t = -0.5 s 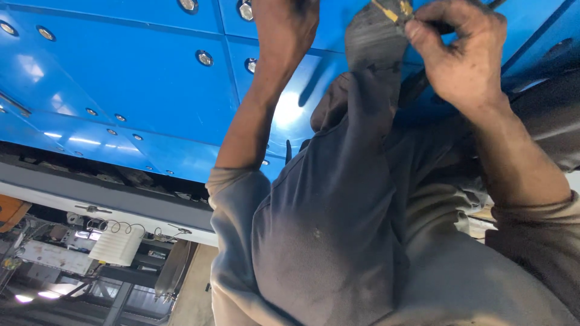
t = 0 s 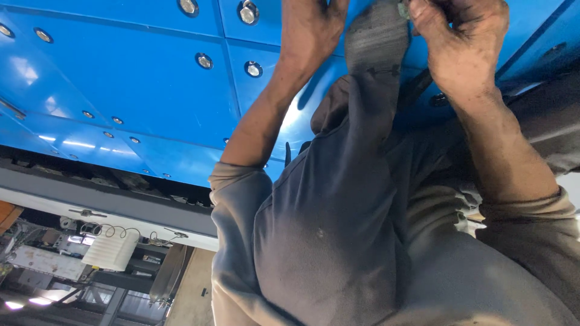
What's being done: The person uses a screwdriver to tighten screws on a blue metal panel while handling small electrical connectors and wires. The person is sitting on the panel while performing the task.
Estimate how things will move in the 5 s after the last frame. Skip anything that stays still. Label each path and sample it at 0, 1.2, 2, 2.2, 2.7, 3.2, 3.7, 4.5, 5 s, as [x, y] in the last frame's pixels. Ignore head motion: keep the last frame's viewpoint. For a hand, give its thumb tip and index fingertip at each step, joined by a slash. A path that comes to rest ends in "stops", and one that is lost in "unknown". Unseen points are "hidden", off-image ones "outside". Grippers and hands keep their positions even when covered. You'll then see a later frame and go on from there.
small black electrical connector with brass terminals: [405, 7] [396, 9] [386, 10] [385, 10] [382, 8] [379, 5] outside [390, 3] [384, 9]
left hand: outside/[345, 4] [369, 2]/[377, 10] [359, 6]/[367, 9] [362, 8]/[366, 11] [366, 9]/[363, 9] [364, 10]/[359, 8] [368, 15]/outside [371, 21]/[380, 2] [369, 28]/[374, 29]
right hand: [421, 10]/[413, 12] [413, 6]/[409, 18] outside/[408, 10] outside/[405, 11] [394, 2]/[393, 6] [397, 5]/[397, 2] [398, 10]/[398, 4] [399, 16]/[404, 12] [394, 37]/[404, 24]

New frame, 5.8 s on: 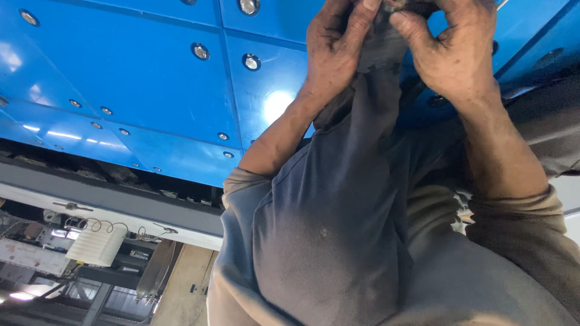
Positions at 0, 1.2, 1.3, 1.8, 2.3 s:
small black electrical connector with brass terminals: [392, 4] outside outside [418, 5] outside
left hand: [367, 10]/[375, 4] [384, 26]/outside [386, 27]/[395, 3] [396, 28]/outside [388, 13]/outside
right hand: [404, 23]/[406, 7] [414, 23]/[424, 15] [418, 25]/[425, 15] [410, 29]/[424, 9] [421, 16]/[431, 13]

